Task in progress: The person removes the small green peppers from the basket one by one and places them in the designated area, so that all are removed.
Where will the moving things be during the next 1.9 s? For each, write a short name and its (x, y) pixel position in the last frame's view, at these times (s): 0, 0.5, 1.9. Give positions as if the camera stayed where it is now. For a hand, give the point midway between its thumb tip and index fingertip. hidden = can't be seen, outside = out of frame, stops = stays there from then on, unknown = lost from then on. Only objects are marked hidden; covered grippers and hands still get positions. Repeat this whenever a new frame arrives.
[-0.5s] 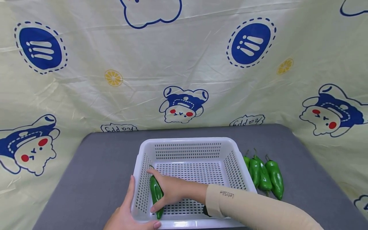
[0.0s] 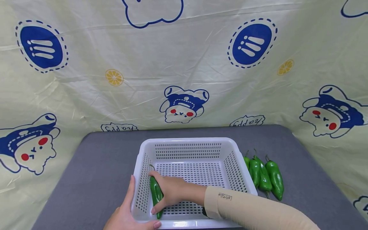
small green pepper: (156, 194) (157, 194) (221, 164)
right hand: (156, 190) (159, 189) (221, 156)

